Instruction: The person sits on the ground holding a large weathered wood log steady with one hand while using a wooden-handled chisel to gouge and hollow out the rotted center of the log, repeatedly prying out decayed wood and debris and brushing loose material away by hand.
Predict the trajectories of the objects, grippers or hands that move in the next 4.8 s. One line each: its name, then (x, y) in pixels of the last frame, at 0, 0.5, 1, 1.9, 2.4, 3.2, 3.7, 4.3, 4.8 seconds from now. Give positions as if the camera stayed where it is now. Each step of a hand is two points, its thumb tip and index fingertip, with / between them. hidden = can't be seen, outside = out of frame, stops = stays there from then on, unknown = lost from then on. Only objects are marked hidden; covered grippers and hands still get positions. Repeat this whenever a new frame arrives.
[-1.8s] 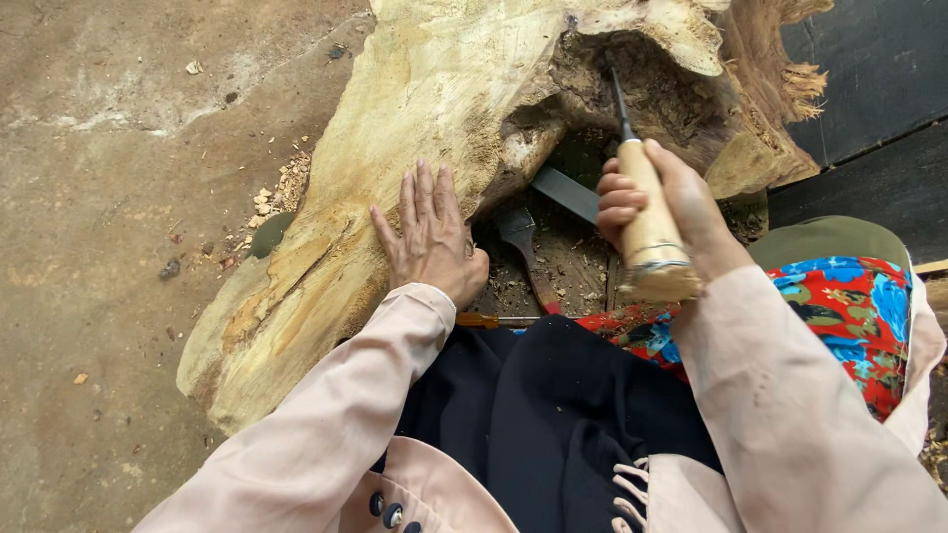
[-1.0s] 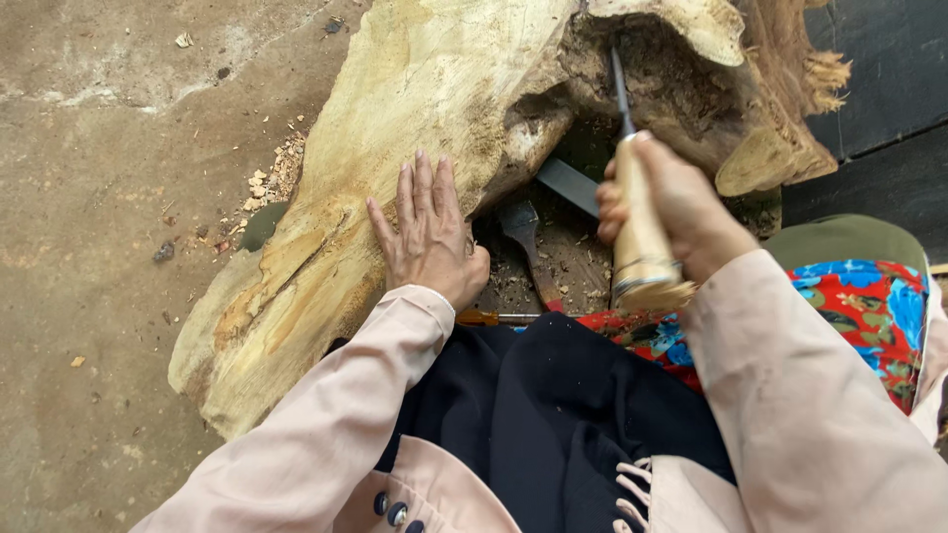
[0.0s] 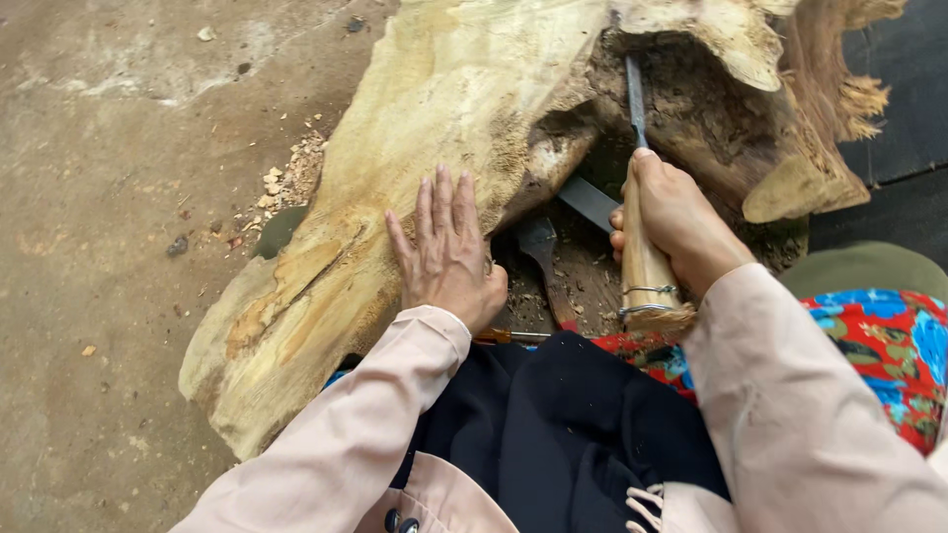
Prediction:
wooden-handled chisel: (641, 195) (657, 256) (664, 207) (808, 305) (802, 299) (889, 300) (859, 268) (781, 217) (926, 264)
right hand: (645, 144)/(631, 181) (654, 219)/(643, 250) (662, 157)/(638, 186) (794, 288)/(773, 295) (774, 272)/(759, 276) (867, 293)/(859, 282) (830, 269)/(864, 249) (753, 195)/(757, 224) (904, 263)/(909, 291)

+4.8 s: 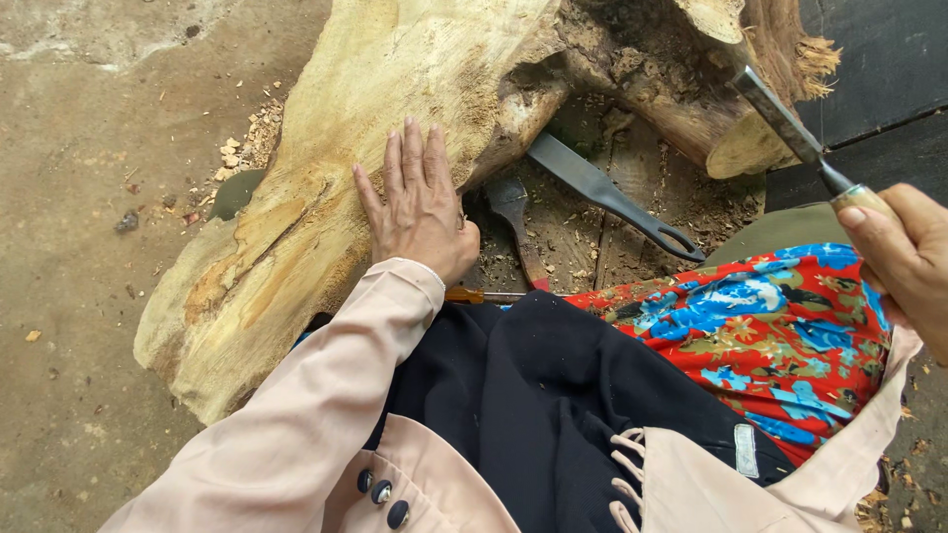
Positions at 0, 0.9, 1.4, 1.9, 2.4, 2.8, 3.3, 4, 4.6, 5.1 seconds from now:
wooden-handled chisel: (865, 212) (733, 172) (798, 244) (759, 198) (760, 227) (783, 237) (710, 200) (744, 198) (785, 193) (794, 188)
right hand: (846, 212)/(850, 238) (732, 193)/(727, 205) (795, 241)/(782, 271) (754, 195)/(753, 229) (750, 206)/(737, 243) (780, 220)/(769, 263) (706, 167)/(686, 213) (732, 181)/(734, 219) (767, 195)/(802, 220) (765, 193)/(815, 201)

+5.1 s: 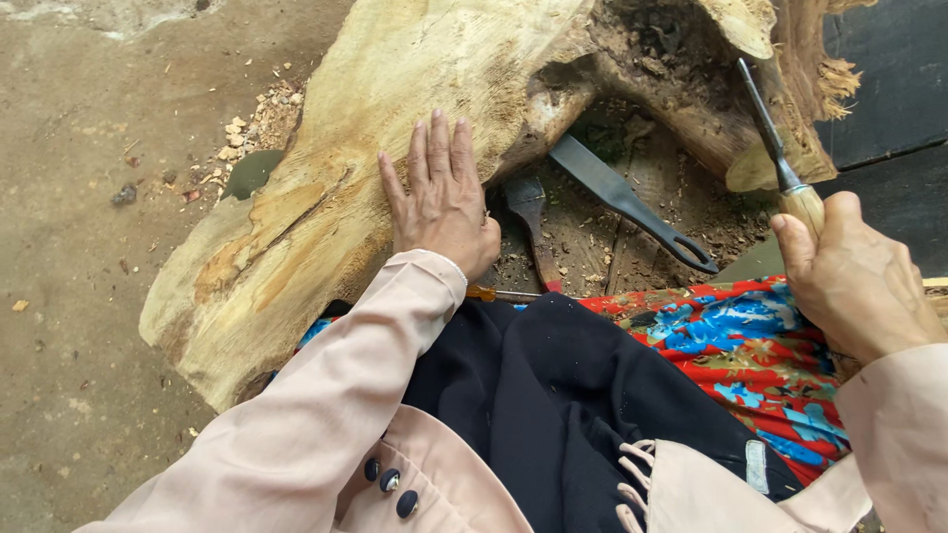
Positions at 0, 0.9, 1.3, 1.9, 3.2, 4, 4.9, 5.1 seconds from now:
wooden-handled chisel: (806, 213) (828, 237) (777, 174) (792, 190) (792, 227) (758, 193) (773, 204) (783, 205)
right hand: (778, 216)/(825, 228) (803, 251)/(811, 249) (751, 178)/(787, 187) (767, 204)/(808, 210) (772, 220)/(788, 246) (747, 179)/(741, 202) (752, 194)/(770, 226) (756, 168)/(740, 210)

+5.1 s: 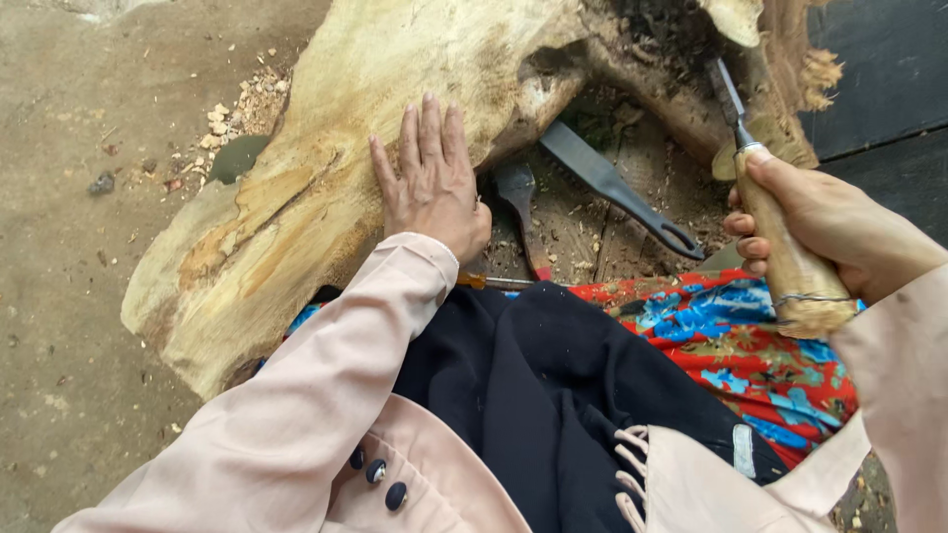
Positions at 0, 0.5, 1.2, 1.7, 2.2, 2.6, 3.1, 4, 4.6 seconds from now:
wooden-handled chisel: (766, 197) (764, 210) (764, 195) (718, 207) (679, 224) (630, 210) (643, 170) (652, 155) (694, 179)
right hand: (740, 160)/(724, 202) (744, 173)/(733, 220) (783, 195)/(730, 207) (717, 176)/(677, 214) (681, 212)/(652, 238) (632, 184)/(612, 226) (643, 142)/(624, 184) (643, 121)/(628, 163) (679, 142)/(672, 196)

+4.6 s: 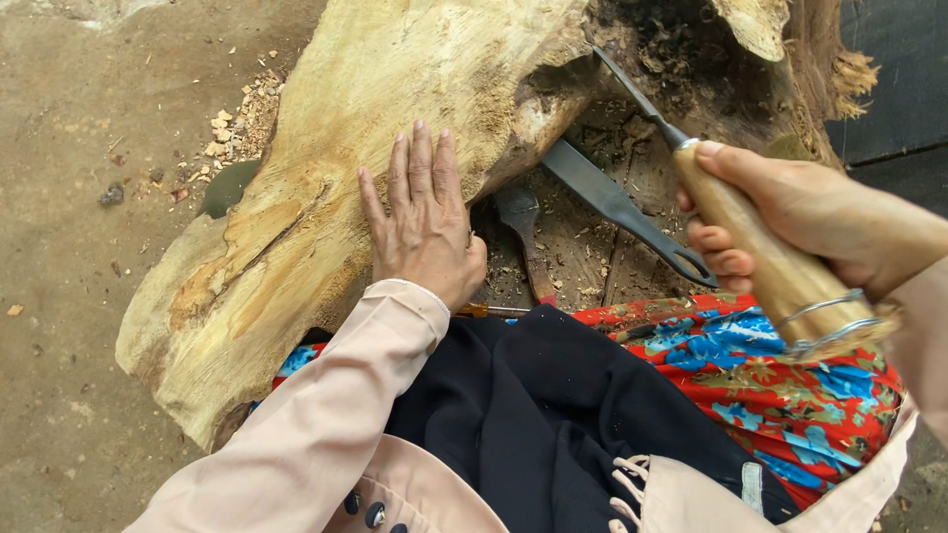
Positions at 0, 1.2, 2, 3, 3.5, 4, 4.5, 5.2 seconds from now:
wooden-handled chisel: (717, 195) (737, 148) (772, 166) (753, 166) (691, 194) (634, 174) (704, 188) (631, 163)
right hand: (701, 154)/(692, 213) (703, 103)/(701, 164) (712, 129)/(742, 183) (714, 130)/(738, 183) (655, 138)/(672, 201) (617, 119)/(612, 179) (653, 135)/(675, 192) (629, 106)/(606, 142)

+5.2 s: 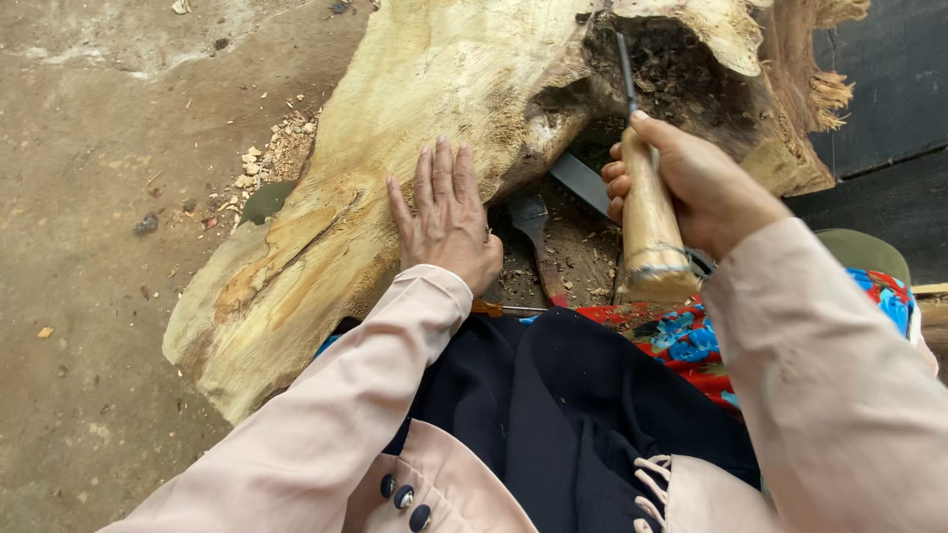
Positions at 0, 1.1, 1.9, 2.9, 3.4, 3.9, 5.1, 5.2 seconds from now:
wooden-handled chisel: (641, 169) (645, 133) (695, 174) (739, 160) (651, 169) (687, 208) (672, 219) (676, 217)
right hand: (636, 117)/(617, 151) (633, 88)/(612, 117) (657, 134)/(674, 190) (681, 127)/(712, 177) (635, 133)/(627, 166) (683, 169)/(657, 197) (655, 175)/(642, 215) (658, 176)/(647, 216)

